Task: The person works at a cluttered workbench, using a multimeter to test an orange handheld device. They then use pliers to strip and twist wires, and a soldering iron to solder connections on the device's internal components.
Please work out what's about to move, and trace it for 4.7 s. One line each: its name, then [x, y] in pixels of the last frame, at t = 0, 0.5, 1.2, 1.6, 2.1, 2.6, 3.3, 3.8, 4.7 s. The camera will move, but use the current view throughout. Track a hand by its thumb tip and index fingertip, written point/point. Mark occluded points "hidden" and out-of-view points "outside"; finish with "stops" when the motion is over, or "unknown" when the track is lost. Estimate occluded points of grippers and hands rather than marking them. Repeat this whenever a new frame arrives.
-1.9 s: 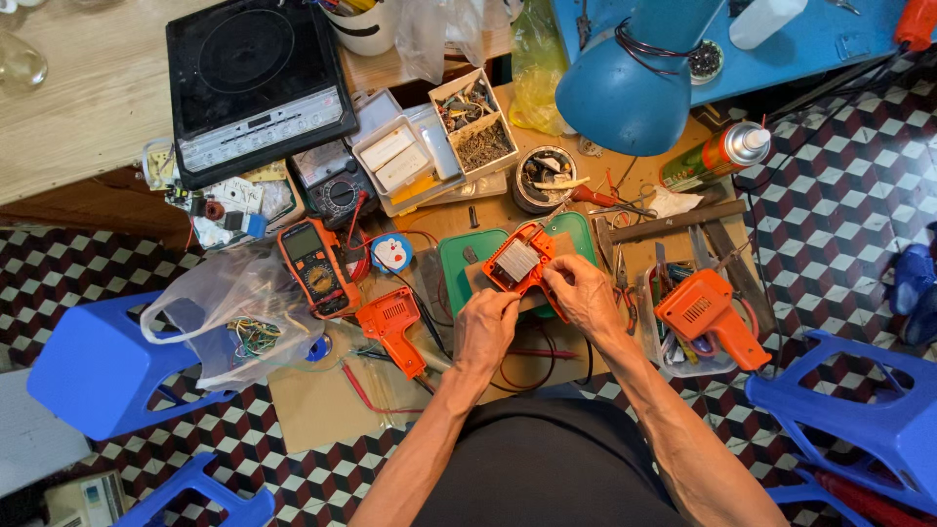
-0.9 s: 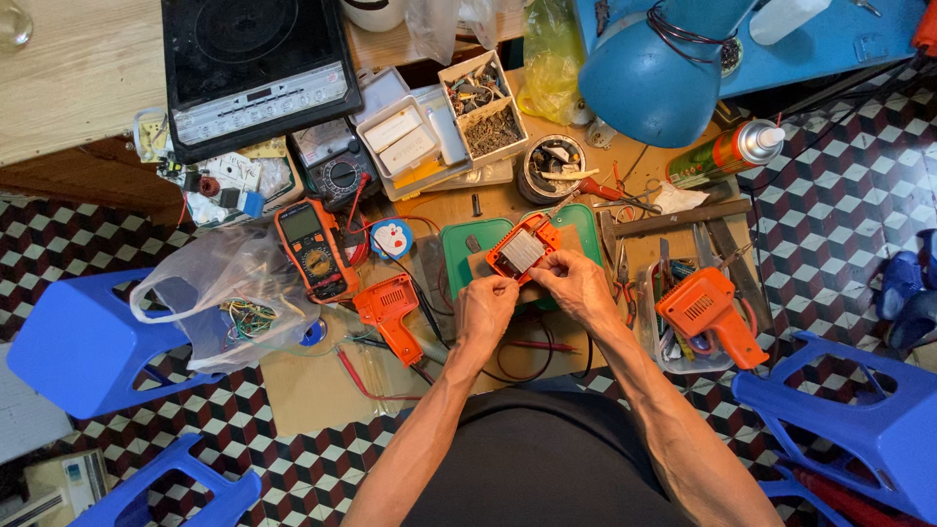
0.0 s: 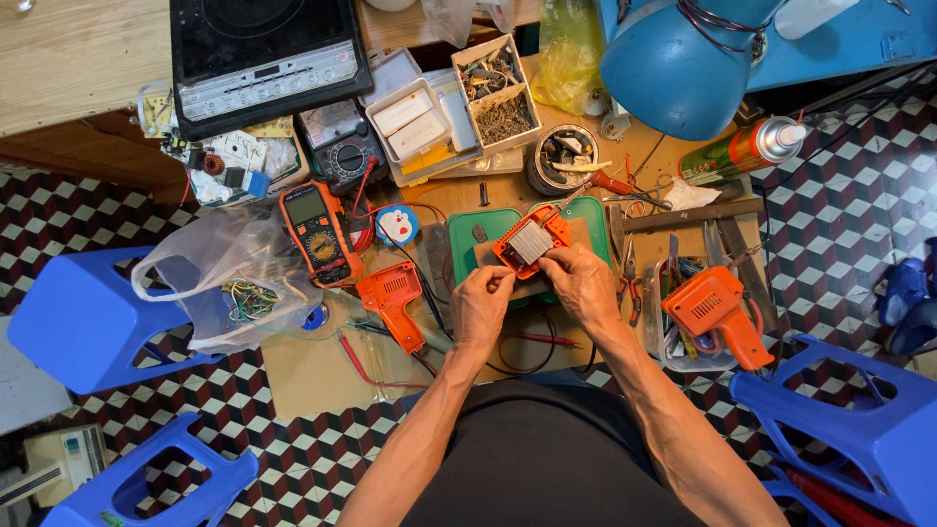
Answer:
left hand: [513, 276]/[507, 274] [512, 274]/[505, 272] [510, 273]/[506, 273] [508, 271]/[503, 269] [507, 275]/[504, 270] [508, 276]/[505, 271] [507, 277]/[501, 265] [499, 279]/[491, 266] [332, 358]/[332, 353]
right hand: [544, 262]/[546, 256] [593, 252]/[594, 251] [547, 261]/[548, 259] [528, 267]/[524, 269] [528, 267]/[530, 270] [532, 270]/[537, 273] [532, 263]/[528, 271] [550, 271]/[548, 275] [434, 329]/[445, 350]

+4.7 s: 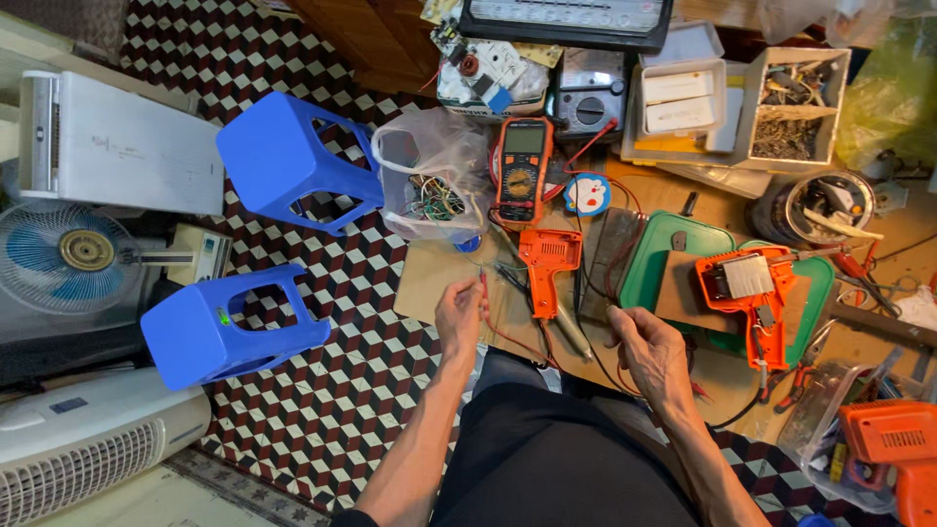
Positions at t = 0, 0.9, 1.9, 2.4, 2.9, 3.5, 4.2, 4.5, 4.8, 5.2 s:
thin pale wire: [482, 278] [470, 273] [497, 263] [515, 255] [517, 248] [515, 248] [519, 253] [530, 258] [513, 257] [517, 256]
left hand: [481, 288]/[478, 284] [460, 267]/[472, 267] [498, 266]/[506, 264] [514, 260]/[521, 259] [515, 253]/[521, 252] [514, 254]/[520, 254] [513, 258]/[519, 257] [521, 264]/[526, 261] [508, 262]/[513, 260] [514, 263]/[522, 259]
right hand: [616, 312]/[609, 338] [525, 289]/[520, 290] [583, 305]/[578, 306] [609, 307]/[603, 307] [622, 300]/[607, 295] [623, 299]/[616, 299] [588, 284]/[585, 287] [597, 287]/[590, 291] [582, 287]/[576, 287] [589, 290]/[583, 291]

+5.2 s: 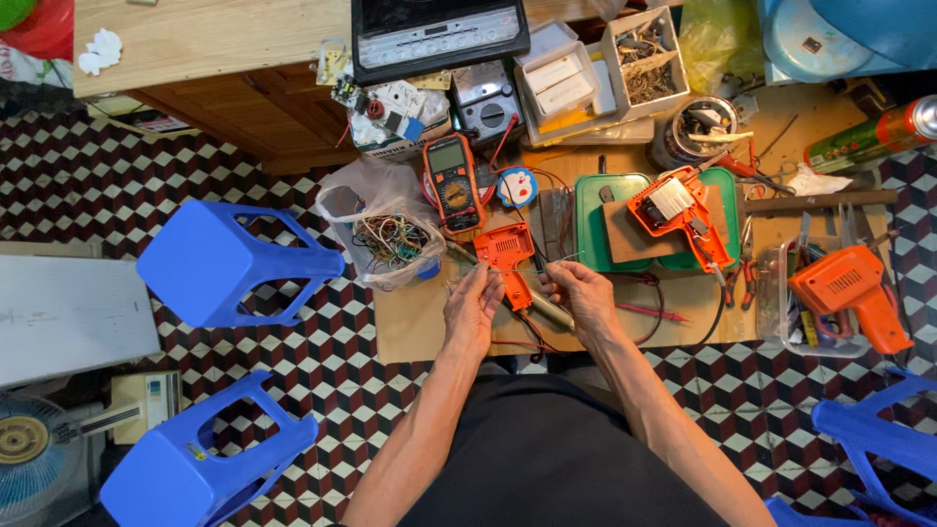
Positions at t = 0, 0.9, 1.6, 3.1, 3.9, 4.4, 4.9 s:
assembled orange soldering gun: [846, 287] [846, 287] [845, 292] hidden [871, 276] stops
red-handled scissors: hidden hidden hidden [727, 256] [465, 305] [497, 264] [475, 279]
thin pale wire: [480, 265] [453, 270] [449, 268] hidden [436, 293] [422, 321] [400, 289]
left hand: [480, 271]/[485, 267] [452, 274]/[455, 273] [447, 270]/[449, 277] [460, 270]/[455, 269] [438, 278]/[448, 278] [409, 288]/[415, 288] [408, 288]/[414, 286]
right hand: [554, 266]/[549, 269] [773, 309]/[762, 313] [918, 301]/[908, 297] [830, 264]/[823, 255] [474, 343]/[473, 332] [506, 297]/[507, 295] [460, 296]/[495, 294]

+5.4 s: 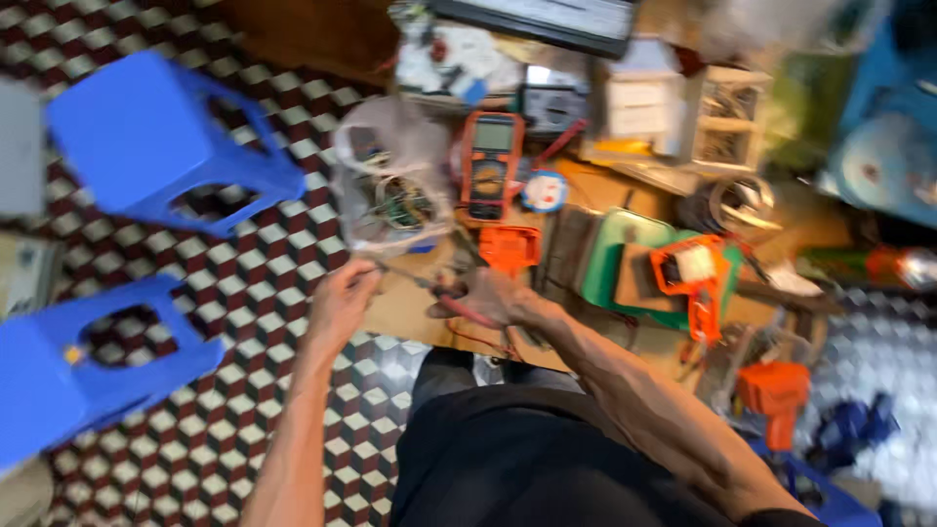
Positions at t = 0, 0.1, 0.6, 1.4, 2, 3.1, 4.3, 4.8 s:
assembled orange soldering gun: [773, 392] [773, 392] [773, 392] [781, 412] [816, 413] [808, 388] stops
red-handled scissors: [439, 291] [442, 297] [733, 463] [732, 375] stops
thin pale wire: [366, 266] [376, 269] [536, 300] [748, 389] [741, 386] [810, 347] [849, 253] [848, 248]
left hand: [380, 273]/[381, 272] [383, 280]/[384, 281] [537, 305]/[539, 301] [752, 395]/[742, 389] [748, 391]/[736, 387] [817, 348]/[801, 347] [852, 256]/[846, 251] [852, 253]/[844, 249]
right hand: [433, 313]/[445, 301] [442, 323]/[463, 321] [703, 456]/[689, 481] [801, 458]/[838, 443] [841, 462]/[857, 447] [772, 428]/[782, 428] [856, 307]/[884, 275] [853, 308]/[877, 272]

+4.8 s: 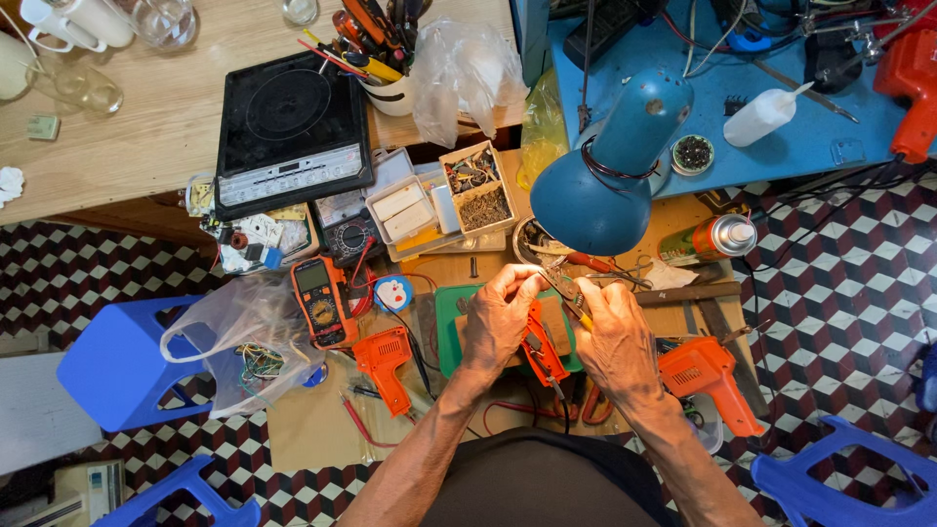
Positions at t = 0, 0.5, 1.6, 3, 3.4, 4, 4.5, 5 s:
yellow-handled pliers: [575, 307] [578, 310] [596, 323] hidden hidden hidden hidden hidden
thin pale wire: [539, 272] [541, 270] [564, 281] [520, 318] [510, 321] [538, 325] [564, 290] [563, 292]
left hand: [538, 278]/[542, 272] [542, 278]/[539, 271] [561, 288]/[564, 282] [546, 293]/[561, 304] [550, 291]/[567, 304] [563, 293]/[572, 305] [564, 297]/[555, 296] [566, 301]/[553, 298]
right hand: [580, 317]/[581, 279] [580, 315]/[587, 290] [601, 333]/[607, 315] [596, 288]/[589, 284] [583, 282]/[567, 282] [581, 282]/[570, 281] [576, 279]/[568, 280] [574, 281]/[567, 283]

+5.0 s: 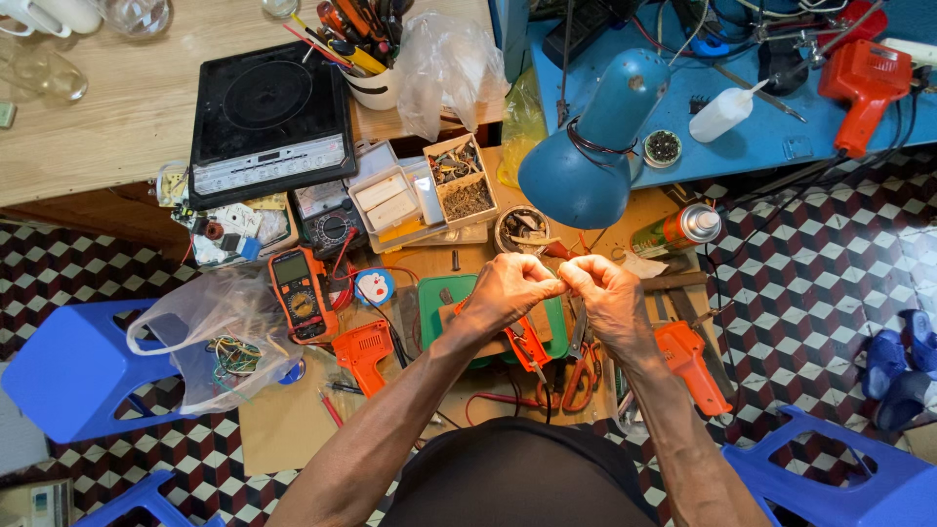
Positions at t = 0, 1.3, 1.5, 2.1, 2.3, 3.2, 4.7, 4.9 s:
opened orange soldering gun with exposed transformer: [520, 334] [520, 334] [520, 334] [520, 334] [520, 334] [520, 334] [489, 321] [490, 320]
thin pale wire: [558, 280] [522, 421] [494, 392] [485, 378] [486, 380] [499, 352] hidden hidden
left hand: [561, 288]/[548, 286] [516, 419]/[520, 428] [486, 418]/[492, 398] [455, 362]/[461, 360] [461, 365]/[467, 367] [480, 346]/[483, 350] [483, 339]/[474, 300] [484, 340]/[474, 300]
right hand: [568, 268]/[561, 271] [524, 443]/[523, 428] [508, 410]/[513, 408] [498, 395]/[501, 392] [495, 403]/[503, 394] [511, 363]/[515, 353] [515, 340]/[514, 341] [510, 352]/[511, 344]

